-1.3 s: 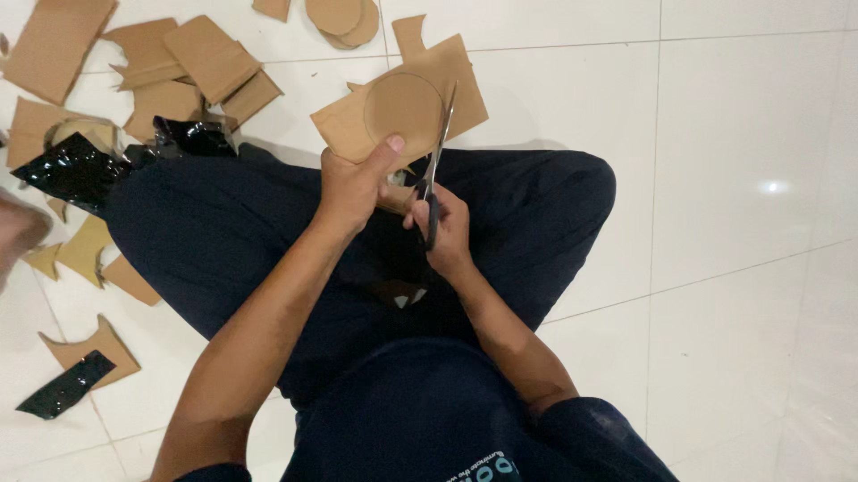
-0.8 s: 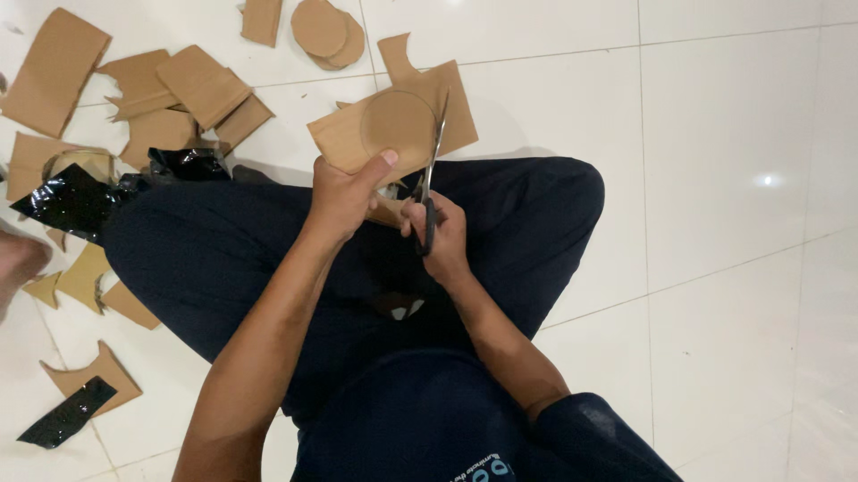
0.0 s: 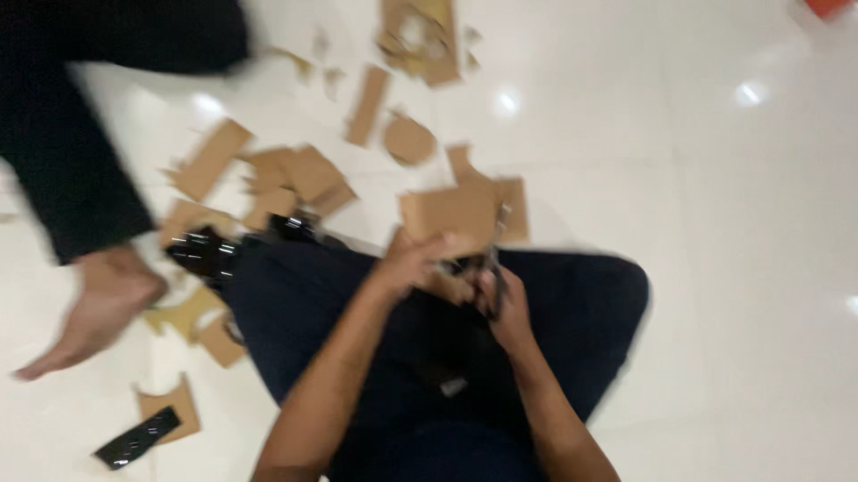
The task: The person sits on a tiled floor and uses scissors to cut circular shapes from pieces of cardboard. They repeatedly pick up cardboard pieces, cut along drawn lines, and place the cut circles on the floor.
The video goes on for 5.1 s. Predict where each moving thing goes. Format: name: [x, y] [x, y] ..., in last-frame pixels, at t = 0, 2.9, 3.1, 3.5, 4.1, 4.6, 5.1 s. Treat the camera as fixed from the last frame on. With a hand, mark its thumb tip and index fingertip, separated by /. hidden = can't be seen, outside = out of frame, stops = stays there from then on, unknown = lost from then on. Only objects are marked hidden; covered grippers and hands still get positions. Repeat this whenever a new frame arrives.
black-handled scissors: [493, 260] hidden hidden [540, 207] [540, 220] [536, 212] [535, 206]
cardboard piece with drawn circle: [463, 217] hidden [545, 185] [540, 163] [533, 183] [531, 174] [529, 171]
left hand: [450, 237]/[448, 224] [445, 133]/[444, 112] [437, 124]/[431, 93] [440, 128]/[441, 104] [436, 155]/[428, 113] [370, 55]/[374, 41] [420, 136]/[418, 131]

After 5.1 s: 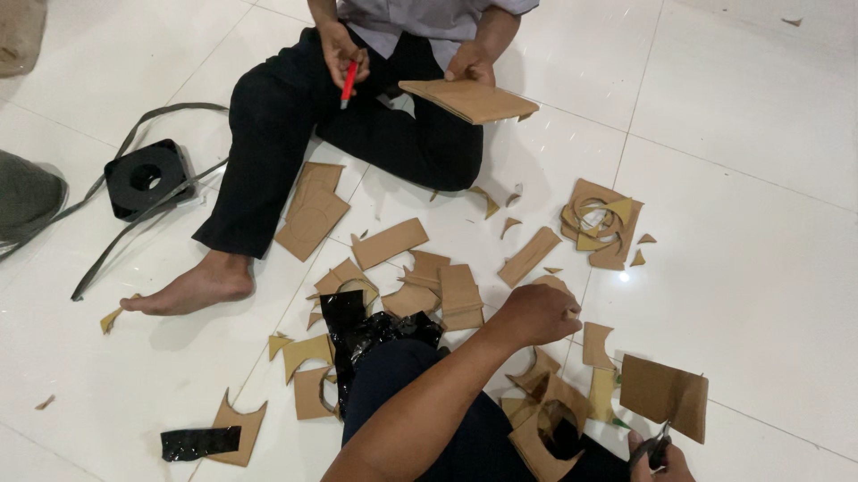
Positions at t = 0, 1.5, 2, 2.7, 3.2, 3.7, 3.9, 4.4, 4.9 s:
black-handled scissors: [662, 436] [648, 408] [643, 403] [635, 423] [624, 421] [617, 413] stops
cardboard piece with drawn circle: [662, 395] [642, 367] [635, 363] [635, 379] [616, 383] [609, 378] stops
left hand: [575, 325]/[572, 318] [556, 304]/[556, 295] [563, 335]/[553, 254] [560, 278]/[559, 277] [560, 347]/[555, 337] [553, 335]/[546, 324] [551, 327]/[541, 318] [558, 314]/[554, 306] [557, 317]/[552, 308]
right hand: [635, 434]/[650, 450] [628, 414]/[639, 424] [622, 414]/[638, 428] [609, 410]/[619, 420] [594, 409]/[610, 416] [590, 421]/[609, 427] stops

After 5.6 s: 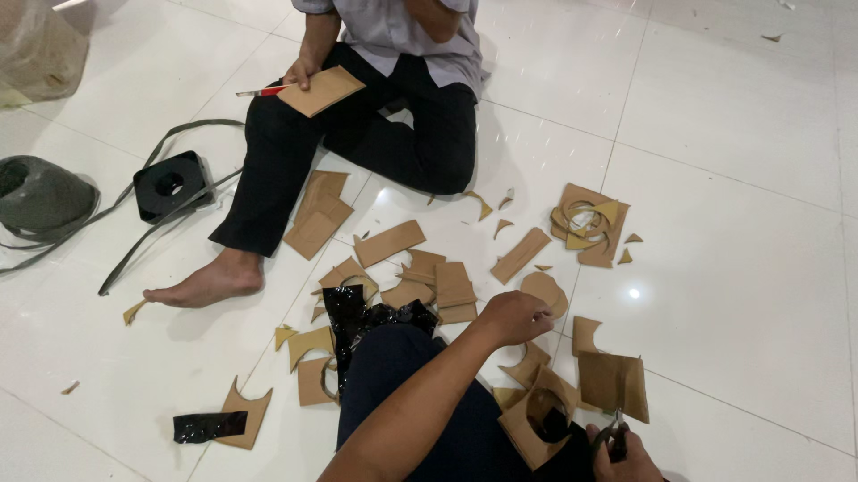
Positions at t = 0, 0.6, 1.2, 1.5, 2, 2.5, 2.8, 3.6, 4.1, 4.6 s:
black-handled scissors: [618, 419] [615, 414] [579, 457] [578, 458] [569, 456] [581, 469] [583, 469] [578, 456] [581, 470] [534, 454]
cardboard piece with drawn circle: [610, 383] [608, 375] [567, 411] [565, 412] [556, 410] [562, 420] [561, 422] [555, 415] [558, 419] [523, 398]
left hand: [550, 327]/[546, 319] [553, 317]/[548, 312] [534, 401]/[540, 392] [537, 401]/[539, 387] [545, 399]/[541, 389] [558, 407]/[553, 398] [556, 408]/[552, 399] [545, 396]/[541, 388] [542, 396]/[544, 392] [532, 407]/[526, 394]
right hand: [591, 436]/[610, 447] [594, 427]/[616, 445] [561, 470]/[549, 465] [567, 473]/[548, 468] [550, 467]/outside outside outside [577, 471]/[551, 464] [567, 481]/outside [519, 463]/[509, 476]

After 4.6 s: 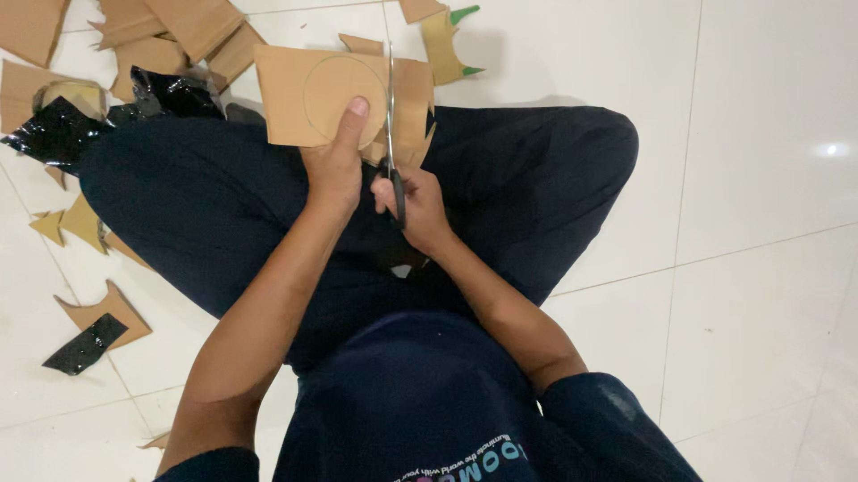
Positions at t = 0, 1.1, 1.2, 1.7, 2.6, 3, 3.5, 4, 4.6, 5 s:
black-handled scissors: [390, 158] [415, 144] [416, 143] [423, 149] [429, 158] [415, 160] [424, 152] [431, 161] [417, 161] [423, 165]
cardboard piece with drawn circle: [345, 98] [378, 102] [379, 100] [374, 103] [383, 109] [368, 102] [373, 100] [383, 116] [369, 107] [375, 110]
left hand: [360, 105]/[347, 87] [392, 108]/[379, 89] [392, 109]/[377, 91] [388, 115]/[384, 101] [399, 123]/[395, 100] [382, 101]/[380, 92] [390, 99]/[383, 87] [401, 120]/[398, 105] [391, 106]/[384, 87] [397, 116]/[388, 80]
right hand: [376, 183]/[376, 194] [426, 159]/[395, 186] [425, 159]/[395, 187] [414, 179]/[411, 183] [410, 194]/[415, 187] [400, 180]/[413, 187] [407, 179]/[411, 195] [424, 192]/[424, 197] [402, 186]/[410, 196] [408, 193]/[413, 199]

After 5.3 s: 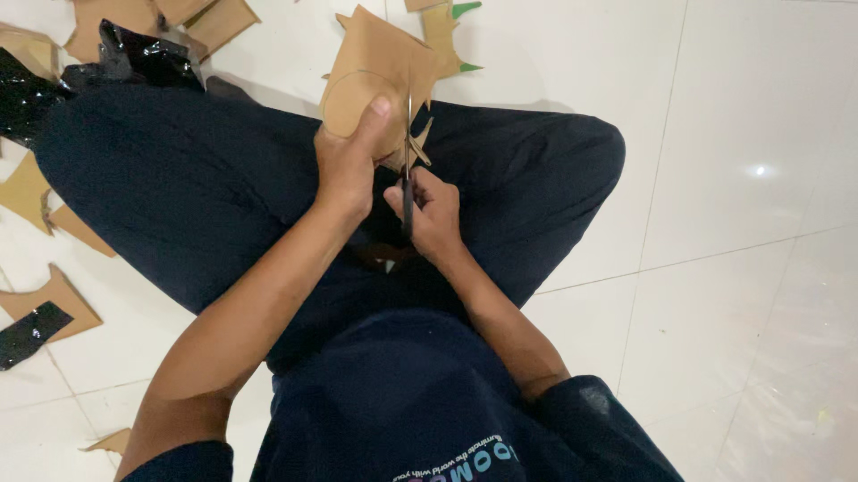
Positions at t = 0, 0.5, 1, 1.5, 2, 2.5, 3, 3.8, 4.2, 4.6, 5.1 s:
black-handled scissors: [408, 163] [417, 164] [401, 169] [406, 170] [419, 168] [416, 174] [394, 175] [384, 122] [395, 130] [392, 141] [401, 147]
cardboard piece with drawn circle: [363, 107] [367, 99] [358, 99] [369, 107] [376, 106] [373, 119] [342, 127] [340, 71] [348, 78] [346, 98] [354, 90]
left hand: [386, 100]/[383, 87] [400, 104]/[398, 90] [381, 94]/[378, 80] [397, 111]/[394, 97] [400, 116]/[398, 104] [396, 118]/[394, 109] [367, 123]/[324, 42] [355, 57]/[363, 55] [365, 73]/[366, 60] [359, 86]/[358, 74] [379, 87]/[375, 77]
right hand: [388, 186]/[401, 196] [399, 190]/[410, 203] [381, 184]/[393, 195] [389, 189]/[393, 206] [398, 190]/[404, 207] [406, 197]/[401, 211] [394, 188]/[370, 206] [376, 138]/[359, 154] [396, 153]/[365, 161] [391, 165]/[366, 171] [400, 174]/[377, 178]

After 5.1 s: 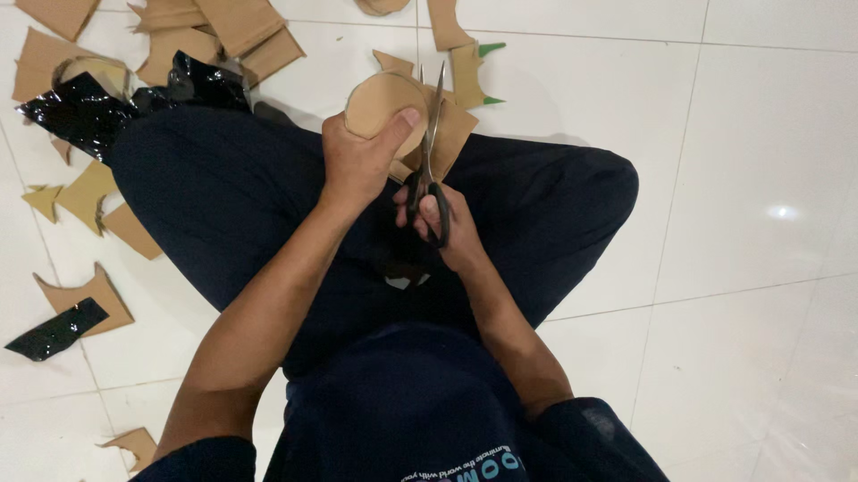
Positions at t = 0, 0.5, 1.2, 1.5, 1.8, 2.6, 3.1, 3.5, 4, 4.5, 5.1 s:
black-handled scissors: [426, 169] [430, 174] [439, 181] [439, 187] [448, 187] [452, 175] [438, 182] [444, 170] [448, 172] [450, 180] [446, 169]
cardboard piece with drawn circle: [386, 114] [401, 121] [400, 119] [391, 130] [406, 150] [405, 123] [396, 123] [393, 109] [403, 130] [406, 131] [402, 125]
left hand: [409, 112]/[406, 102] [426, 127]/[411, 109] [423, 125]/[424, 114] [405, 147]/[409, 127] [418, 154]/[410, 111] [428, 113]/[430, 93] [423, 111]/[415, 97] [422, 102]/[411, 86] [426, 122]/[422, 100] [430, 135]/[428, 118] [423, 120]/[422, 103]
right hand: [424, 194]/[401, 197] [449, 194]/[395, 209] [420, 200]/[419, 211] [424, 214]/[422, 218] [438, 204]/[427, 214] [444, 202]/[423, 199] [423, 202]/[428, 213] [429, 190]/[436, 208] [442, 198]/[434, 205] [440, 204]/[442, 223] [436, 198]/[434, 211]

